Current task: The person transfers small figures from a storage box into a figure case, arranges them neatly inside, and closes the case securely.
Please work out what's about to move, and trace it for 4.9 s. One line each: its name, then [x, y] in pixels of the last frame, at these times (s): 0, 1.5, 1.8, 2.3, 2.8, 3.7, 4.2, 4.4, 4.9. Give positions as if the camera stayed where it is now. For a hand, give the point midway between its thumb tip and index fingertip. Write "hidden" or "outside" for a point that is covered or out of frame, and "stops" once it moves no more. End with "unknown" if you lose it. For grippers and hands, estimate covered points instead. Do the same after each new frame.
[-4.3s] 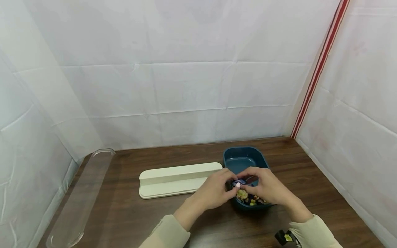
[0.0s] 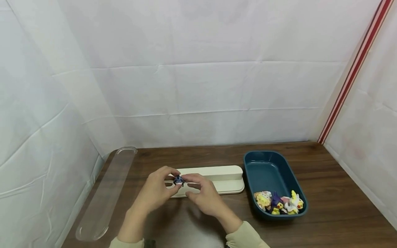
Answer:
small blue and white figure: [179, 181] [166, 188] stops
left hand: [178, 178] [166, 184] [165, 185] [165, 185] [165, 185] [168, 179] [177, 176] [181, 174] [195, 173]
right hand: [180, 181] [171, 190] [170, 190] [170, 191] [170, 191] [174, 186] [182, 183] [186, 182] [201, 179]

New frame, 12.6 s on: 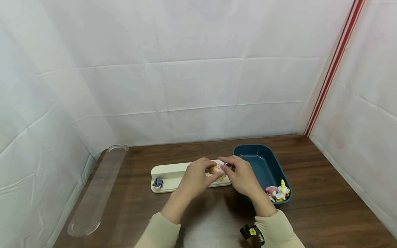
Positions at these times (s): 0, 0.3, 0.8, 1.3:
orange-haired doll figure: [218, 171] [211, 171] [202, 172] [194, 174]
left hand: [215, 168] [209, 169] [200, 171] [193, 172]
right hand: [215, 160] [209, 161] [200, 162] [192, 164]

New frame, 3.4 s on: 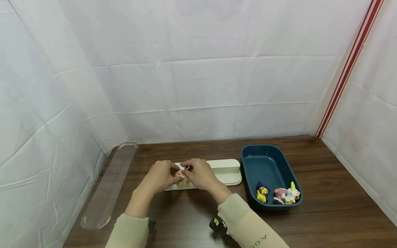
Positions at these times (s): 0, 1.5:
left hand: [179, 174] [181, 166]

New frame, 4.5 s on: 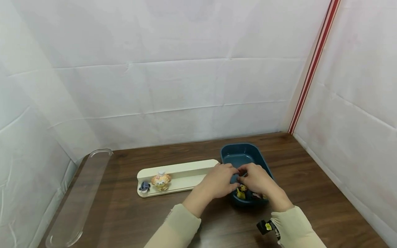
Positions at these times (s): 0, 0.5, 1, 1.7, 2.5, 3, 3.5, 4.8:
yellow figure with purple hat: [241, 191] [243, 190] [243, 188] [243, 187] [242, 184] [240, 178] [237, 168] [228, 165]
left hand: [233, 176] [235, 181] [236, 185] [235, 185] [234, 176] [235, 170] [234, 164] [224, 161]
right hand: [231, 173] [237, 179] [237, 179] [234, 179] [233, 172] [233, 166] [232, 159] [225, 157]

